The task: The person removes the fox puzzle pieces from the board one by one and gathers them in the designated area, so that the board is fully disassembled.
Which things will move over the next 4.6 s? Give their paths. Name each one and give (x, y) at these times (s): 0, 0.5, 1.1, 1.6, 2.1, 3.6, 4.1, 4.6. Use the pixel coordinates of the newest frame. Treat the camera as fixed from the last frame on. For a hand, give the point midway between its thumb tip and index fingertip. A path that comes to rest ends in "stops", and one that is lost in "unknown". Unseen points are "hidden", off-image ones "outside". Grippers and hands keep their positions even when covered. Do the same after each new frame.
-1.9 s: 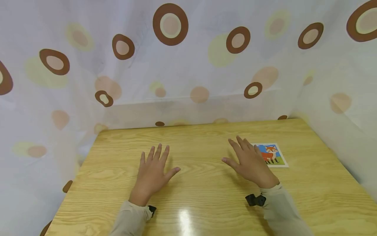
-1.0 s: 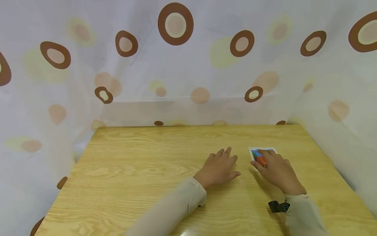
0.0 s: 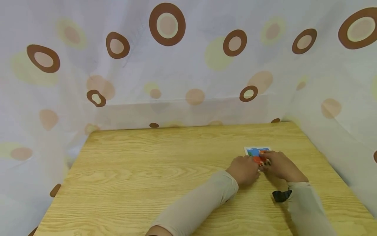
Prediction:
fox puzzle board: (260, 159) (260, 159) (258, 162) (255, 165) (251, 168) (234, 176) (226, 181) (217, 186)
left hand: (259, 171) (258, 172) (258, 174) (252, 176) (247, 179) (229, 189) (222, 195) (214, 200)
right hand: (260, 160) (259, 161) (256, 164) (252, 169) (249, 172) (232, 182) (225, 187) (217, 192)

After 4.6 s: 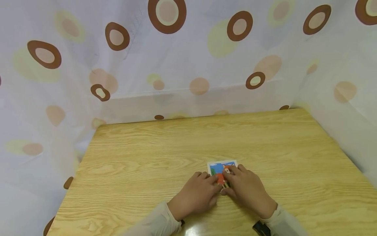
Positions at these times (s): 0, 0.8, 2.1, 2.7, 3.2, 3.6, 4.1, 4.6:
fox puzzle board: (224, 176) (212, 186) (213, 188) stops
left hand: (222, 189) (208, 202) (205, 188) (202, 187) stops
right hand: (224, 181) (213, 191) (206, 182) (202, 177) (202, 179) (203, 178) (206, 175) (203, 176)

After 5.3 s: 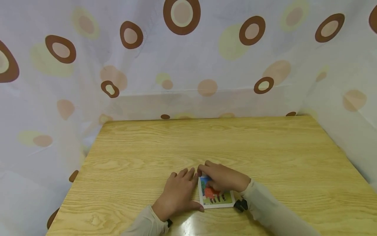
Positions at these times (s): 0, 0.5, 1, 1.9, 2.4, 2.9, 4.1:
fox puzzle board: (216, 191) (216, 191) (216, 191) (216, 190) (213, 190) (212, 190) (207, 188)
blue and green corner puzzle piece: (204, 180) (204, 180) (205, 181) (209, 180) (226, 164) (233, 162) hidden
right hand: (206, 178) (206, 178) (205, 179) (209, 176) (226, 161) (233, 157) (226, 155)

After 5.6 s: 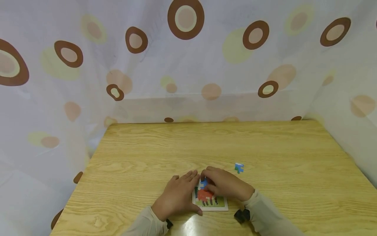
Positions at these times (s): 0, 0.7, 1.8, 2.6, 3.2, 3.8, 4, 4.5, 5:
blue sky puzzle piece with orange tip: (206, 182) (206, 182) (210, 176) (225, 172) (232, 168) (244, 161) (247, 160) (254, 162) (252, 164)
right hand: (206, 181) (205, 181) (210, 175) (224, 170) (231, 166) (243, 161) (246, 161) (251, 162) (250, 164)

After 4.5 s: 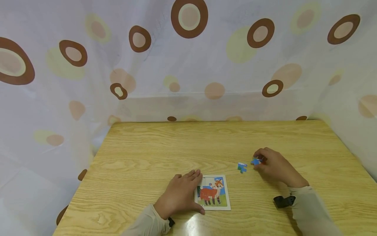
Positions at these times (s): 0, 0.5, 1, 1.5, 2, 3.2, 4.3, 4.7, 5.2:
right hand: (255, 162) (254, 164) (254, 162) (247, 161) (239, 164) (223, 179) (219, 186) (218, 185) (217, 179)

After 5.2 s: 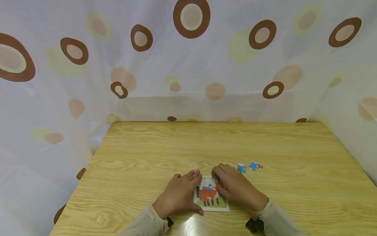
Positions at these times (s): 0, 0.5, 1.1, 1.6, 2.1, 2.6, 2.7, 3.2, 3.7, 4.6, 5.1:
fox head corner puzzle piece: (219, 182) (222, 179) (229, 172) (243, 167) (252, 164) (263, 163) (265, 162) (270, 163) (269, 163) hidden hidden
right hand: (217, 179) (220, 176) (229, 172) (240, 167) (249, 165) (261, 163) (263, 162) (268, 163) (266, 163) (255, 163) (246, 165)

